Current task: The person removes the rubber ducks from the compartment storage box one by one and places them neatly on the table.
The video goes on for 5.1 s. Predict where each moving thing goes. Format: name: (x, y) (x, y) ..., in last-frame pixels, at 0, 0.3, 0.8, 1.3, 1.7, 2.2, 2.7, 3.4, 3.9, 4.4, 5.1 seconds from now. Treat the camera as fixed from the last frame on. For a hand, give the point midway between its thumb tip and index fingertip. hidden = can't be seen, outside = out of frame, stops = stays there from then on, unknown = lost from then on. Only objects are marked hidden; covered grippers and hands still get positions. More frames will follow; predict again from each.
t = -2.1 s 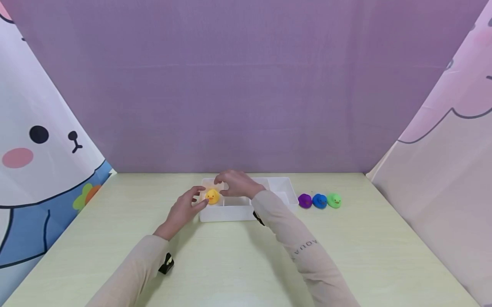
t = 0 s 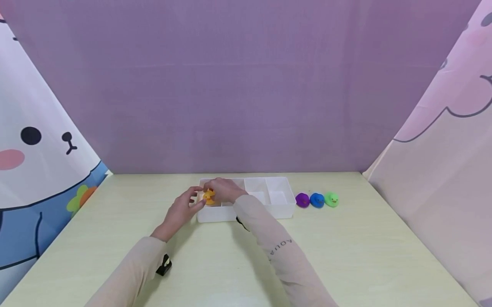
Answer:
yellow rubber duck: (209, 197) (209, 197) (210, 195) (210, 190) (211, 187) (219, 186) (236, 185) (258, 186) (274, 185) (292, 185) (317, 189)
right hand: (205, 197) (205, 197) (207, 196) (207, 191) (207, 187) (215, 187) (232, 187) (255, 187) (272, 186) (290, 186) (318, 190)

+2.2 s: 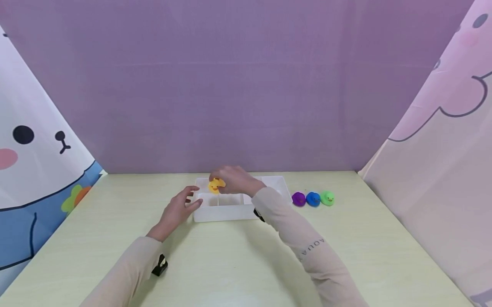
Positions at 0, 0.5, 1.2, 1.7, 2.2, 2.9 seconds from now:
yellow rubber duck: (216, 185) (232, 185) (255, 185) (271, 184) (289, 184) (314, 188)
right hand: (212, 187) (228, 186) (252, 186) (269, 185) (287, 185) (315, 189)

